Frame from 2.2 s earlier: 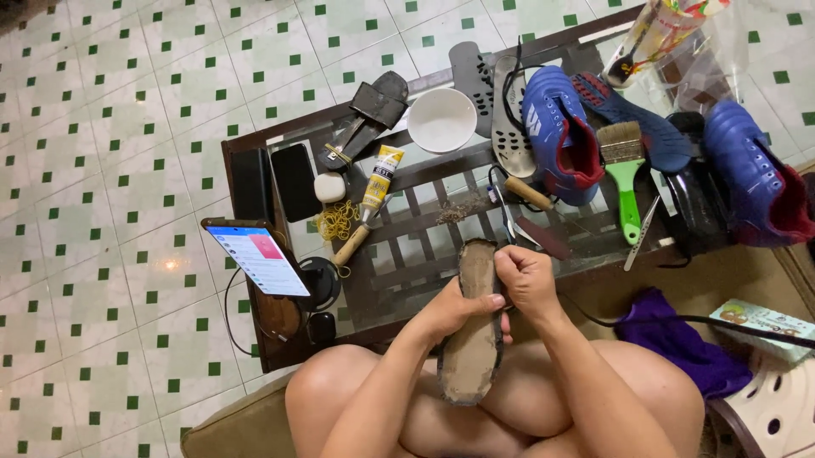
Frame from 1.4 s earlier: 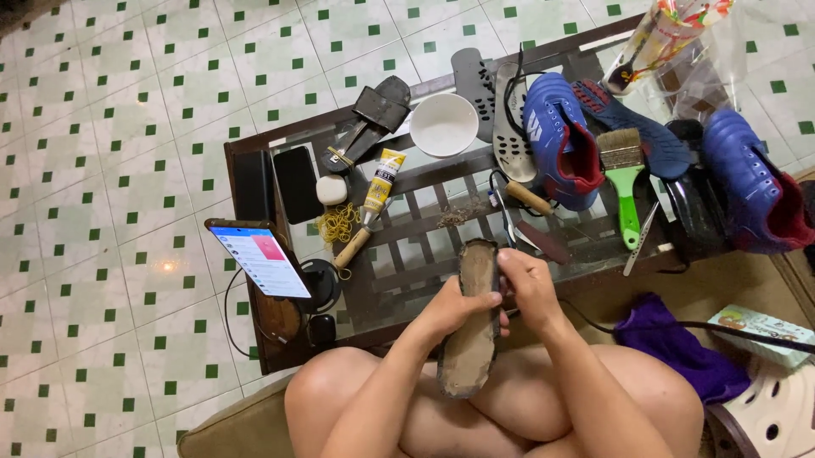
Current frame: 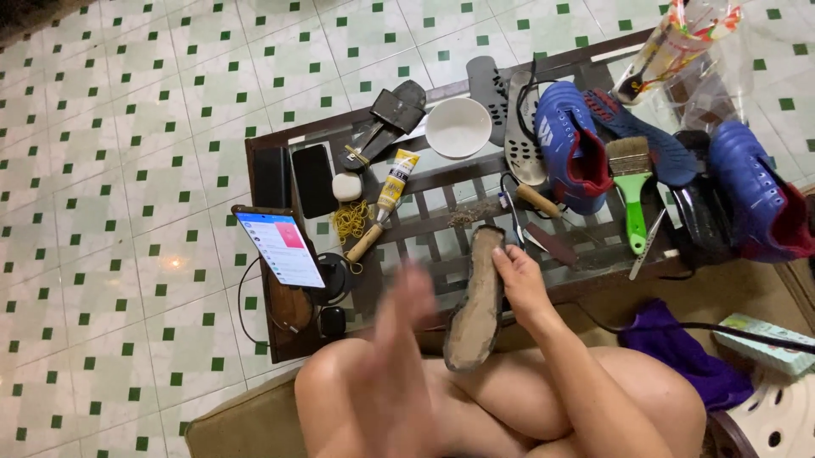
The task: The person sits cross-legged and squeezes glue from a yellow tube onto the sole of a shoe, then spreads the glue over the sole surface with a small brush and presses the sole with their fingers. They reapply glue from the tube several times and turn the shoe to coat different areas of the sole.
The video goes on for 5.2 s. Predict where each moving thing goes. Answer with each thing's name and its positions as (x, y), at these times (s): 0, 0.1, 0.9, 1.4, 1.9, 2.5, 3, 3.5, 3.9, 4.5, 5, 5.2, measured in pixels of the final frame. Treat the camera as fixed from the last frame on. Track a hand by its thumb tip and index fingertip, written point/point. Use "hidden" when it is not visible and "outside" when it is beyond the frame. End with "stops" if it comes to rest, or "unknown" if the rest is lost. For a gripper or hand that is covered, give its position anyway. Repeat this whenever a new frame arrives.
tan shoe sole with black edging: (476, 303) (483, 309) (459, 308) (457, 310) (457, 310) (457, 310) (457, 310) (467, 310) (462, 333) (447, 342) stops
yellow glue tube: (396, 182) (396, 182) (398, 182) (387, 183) (492, 257) (513, 266) (549, 248) (548, 246) (548, 250) (525, 270) stops
left hand: (405, 267)/(406, 275) (429, 251)/(416, 223) (392, 212)/(378, 201) (378, 211)/(367, 199) (451, 278)/(444, 269) (455, 264)/(454, 282) (400, 233)/(398, 246) (490, 269)/(441, 242) (471, 275)/(456, 265) (459, 293)/(470, 281) stops
right hand: (497, 247)/(490, 257) (493, 253)/(488, 261) (472, 272)/(480, 257) (477, 274)/(473, 260) (486, 266)/(469, 260) (491, 260)/(478, 257) (533, 233)/(521, 239) (526, 231)/(522, 244) (526, 240)/(519, 244) (492, 265)/(488, 261) (485, 266)/(483, 260) (485, 267)/(485, 261)

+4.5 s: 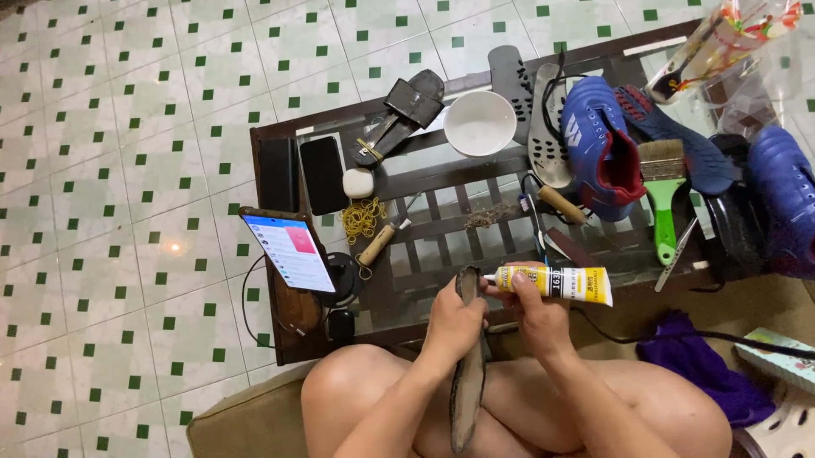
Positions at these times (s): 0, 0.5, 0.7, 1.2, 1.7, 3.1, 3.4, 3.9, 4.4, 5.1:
left hand: (478, 303)/(489, 289) (478, 298)/(488, 292) (478, 297)/(487, 293) (481, 299)/(492, 298) (485, 306)/(494, 306) (496, 317)/(498, 296) (493, 318)/(499, 288) (492, 315)/(496, 287) (504, 325)/(502, 297) (500, 324)/(501, 293)

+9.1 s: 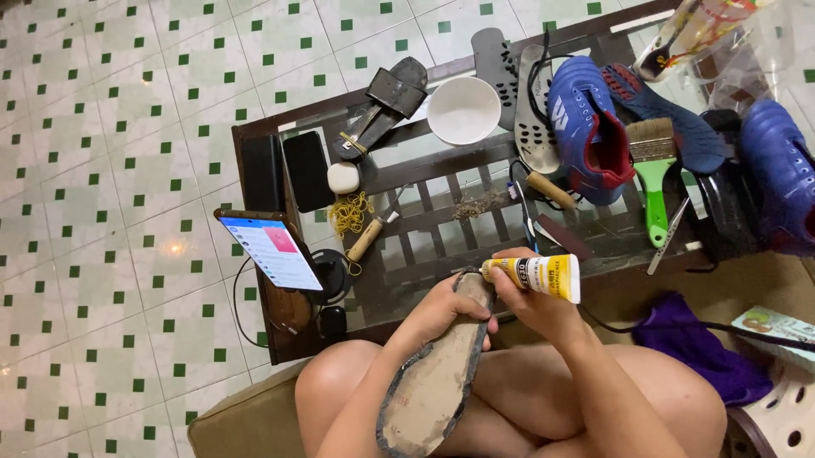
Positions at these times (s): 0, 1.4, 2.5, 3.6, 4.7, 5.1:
tan shoe sole with black edging: (441, 366) (443, 368) (446, 365) (447, 359) (425, 320) (426, 333)
yellow glue tube: (531, 274) (531, 280) (528, 279) (532, 279) (551, 230) (517, 243)
left hand: (488, 315)/(492, 288) (503, 323)/(504, 281) (500, 324)/(502, 280) (490, 313)/(493, 273) (434, 253)/(408, 235) (434, 268)/(433, 259)
right hand: (493, 277)/(494, 266) (490, 280)/(493, 266) (486, 277)/(489, 264) (491, 280)/(495, 267) (546, 219)/(532, 225) (518, 253)/(532, 242)

